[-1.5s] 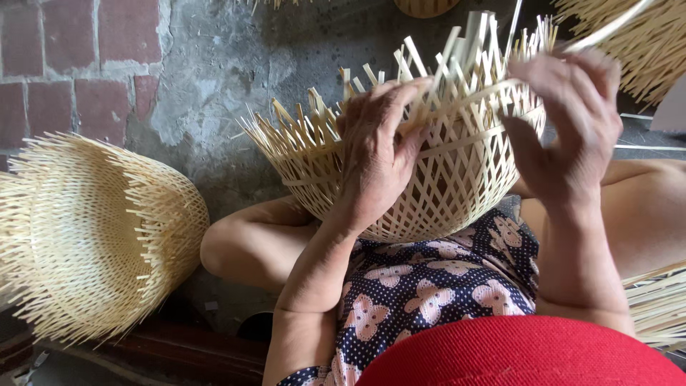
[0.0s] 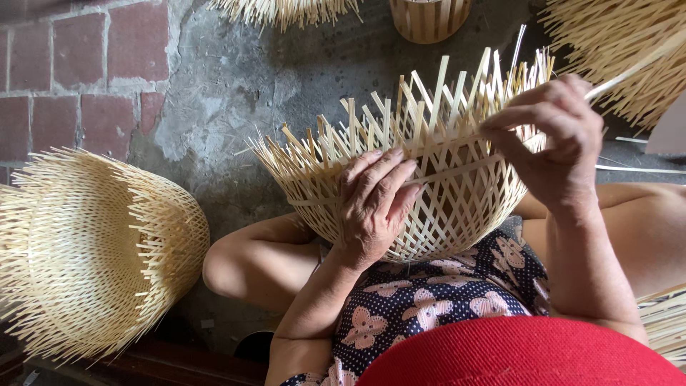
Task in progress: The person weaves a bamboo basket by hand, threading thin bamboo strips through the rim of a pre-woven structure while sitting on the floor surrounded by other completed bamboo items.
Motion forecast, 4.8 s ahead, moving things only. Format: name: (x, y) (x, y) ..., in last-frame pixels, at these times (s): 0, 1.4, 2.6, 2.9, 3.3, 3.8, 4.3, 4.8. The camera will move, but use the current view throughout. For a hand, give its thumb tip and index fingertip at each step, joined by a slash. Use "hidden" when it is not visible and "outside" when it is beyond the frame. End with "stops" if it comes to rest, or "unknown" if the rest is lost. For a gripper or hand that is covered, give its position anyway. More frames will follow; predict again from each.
open-weave bamboo basket: (416, 169) (414, 174) (396, 174) (391, 180) (399, 177) (393, 180) (396, 182) (390, 183)
long thin bamboo strip: (595, 92) (586, 106) (571, 97) (549, 103) (568, 104) (557, 110) (553, 111) (539, 120)
left hand: (421, 185)/(410, 160) (428, 185)/(415, 160) (436, 173)/(427, 145) (441, 177)/(431, 152) (441, 178)/(430, 157) (433, 185)/(428, 167) (425, 180)/(430, 165) (432, 183)/(432, 168)
right hand: (480, 122)/(494, 123) (441, 136)/(435, 102) (436, 127)/(431, 103) (425, 150)/(423, 131) (422, 146)/(427, 128) (421, 140)/(419, 113) (418, 144)/(422, 125) (429, 125)/(434, 118)

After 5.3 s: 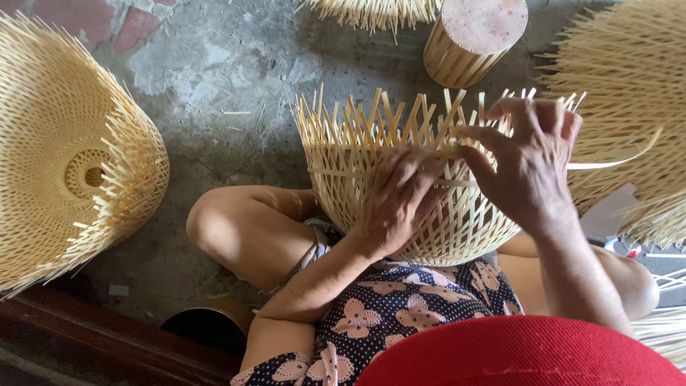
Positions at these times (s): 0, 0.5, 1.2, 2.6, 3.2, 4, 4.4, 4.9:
open-weave bamboo basket: (431, 180) (426, 182) (423, 179) (430, 183) (417, 191) (435, 183) (449, 187) (453, 188)
long thin bamboo strip: (579, 166) (593, 168) hidden (564, 167) (531, 173) (544, 166) (577, 175) (576, 176)
left hand: (446, 186)/(441, 165) (446, 190)/(439, 162) (444, 194)/(444, 166) (412, 185)/(406, 169) (308, 157)/(308, 149) (429, 175)/(428, 154) (450, 170)/(450, 162) (446, 168)/(457, 151)
right hand: (455, 152)/(468, 130) (467, 146)/(471, 134) (455, 135)/(470, 130) (541, 183)/(534, 177) (510, 168)/(500, 167) (558, 174)/(550, 169) (483, 168)/(498, 142) (461, 159)/(474, 159)

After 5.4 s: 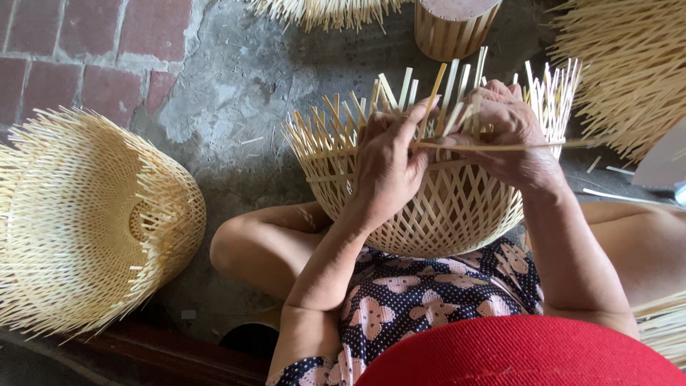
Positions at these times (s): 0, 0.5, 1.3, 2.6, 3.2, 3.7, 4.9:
open-weave bamboo basket: (429, 168) (427, 170) (434, 175) (422, 173) (415, 171) (425, 173) (445, 174)
long thin bamboo strip: (514, 147) (552, 134) (554, 139) (546, 140) (507, 144) (569, 121) (591, 131)
left hand: (427, 150)/(424, 101) (434, 150)/(431, 123) (467, 151)/(459, 136) (429, 165)/(418, 143) (426, 153)/(412, 145) (413, 155)/(408, 137) (448, 161)/(454, 115)
right hand: (455, 146)/(459, 137) (483, 137)/(478, 139) (477, 118)/(484, 112) (449, 140)/(460, 112) (500, 155)/(504, 156) (551, 143)/(548, 121) (485, 152)/(483, 143)

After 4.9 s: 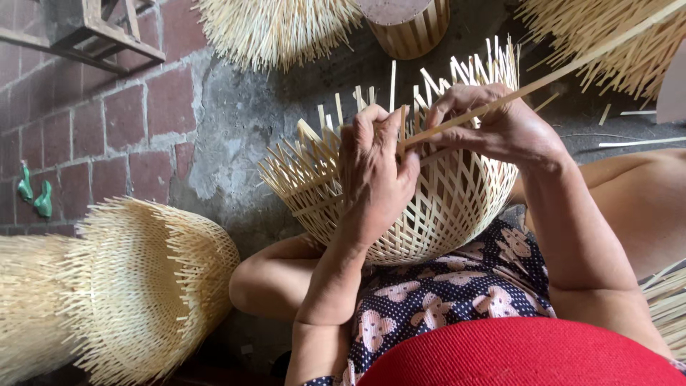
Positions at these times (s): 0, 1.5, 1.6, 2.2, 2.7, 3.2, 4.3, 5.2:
open-weave bamboo basket: (405, 169) (405, 153) (405, 156) (406, 159) (399, 162) (399, 174) (401, 169) (407, 170)
long thin bamboo strip: (536, 86) (489, 84) (502, 80) (498, 86) (489, 90) (520, 92) (525, 103) (526, 97)
left hand: (409, 155)/(394, 113) (424, 186)/(417, 194) (430, 183)/(416, 194) (424, 183)/(412, 197) (424, 191)/(410, 200) (410, 158)/(397, 135) (410, 152)/(401, 132) (422, 153)/(402, 126)
right hand: (435, 138)/(433, 130) (479, 99)/(486, 105) (466, 127)/(473, 126) (433, 179)/(428, 163) (428, 179)/(424, 166) (455, 129)/(455, 108) (455, 140)/(441, 131) (464, 131)/(455, 124)

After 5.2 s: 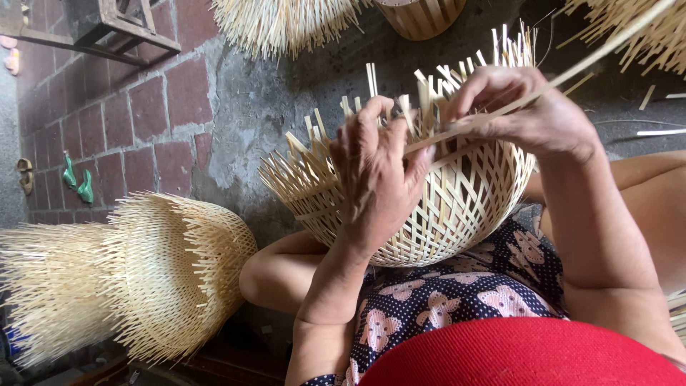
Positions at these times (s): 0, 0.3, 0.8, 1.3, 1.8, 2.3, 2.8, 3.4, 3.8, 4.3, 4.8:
open-weave bamboo basket: (409, 172) (413, 168) (414, 170) (413, 171) (414, 167) (403, 173) (406, 171) (398, 175) (400, 172) (397, 174) (394, 177)
long thin bamboo strip: (541, 90) (554, 97) (477, 129) (556, 103) (544, 91) (527, 103) (528, 103) (524, 98) (571, 70) (534, 85) (536, 77)
left hand: (427, 151)/(404, 124) (437, 153)/(415, 149) (436, 157)/(412, 146) (440, 151)/(422, 117) (392, 152)/(382, 140) (428, 163)/(399, 132) (426, 164)/(400, 129) (412, 173)/(384, 152) (410, 182)/(385, 163) (413, 182)/(393, 166) (412, 177)/(393, 168)
right hand: (469, 130)/(460, 122) (458, 126)/(454, 114) (462, 124)/(460, 109) (482, 133)/(472, 126) (463, 124)/(454, 108) (454, 139)/(449, 121) (432, 139)/(421, 112) (481, 159)/(476, 147) (466, 117)/(478, 118) (483, 107)/(504, 82) (420, 140)/(422, 112)

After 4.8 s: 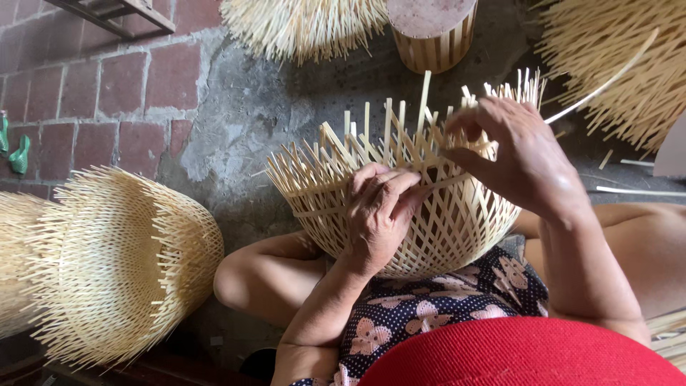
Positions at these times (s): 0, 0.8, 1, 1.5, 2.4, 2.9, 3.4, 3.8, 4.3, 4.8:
open-weave bamboo basket: (412, 184) (401, 190) (402, 191) (402, 190) (396, 193) (406, 190) (392, 191) (399, 188) (389, 199) (391, 194)
long thin bamboo strip: (557, 116) (559, 95) (554, 119) (549, 110) (537, 122) (540, 124) (539, 115) (521, 126) (531, 126) (488, 144)
left hand: (426, 189)/(414, 176) (430, 189)/(416, 176) (431, 186)/(418, 177) (436, 185)/(422, 171) (420, 165)/(396, 138) (415, 164)/(399, 160) (394, 158)/(378, 148) (400, 180)/(383, 172) (377, 180)/(346, 159) (370, 183)/(356, 179)
right hand: (445, 153)/(450, 130) (474, 141)/(472, 138) (437, 155)/(434, 137) (452, 146)/(455, 143) (436, 162)/(437, 148) (426, 157)/(424, 139) (412, 138)/(422, 128) (407, 163)/(401, 143) (442, 163)/(446, 131) (404, 155)/(403, 142)

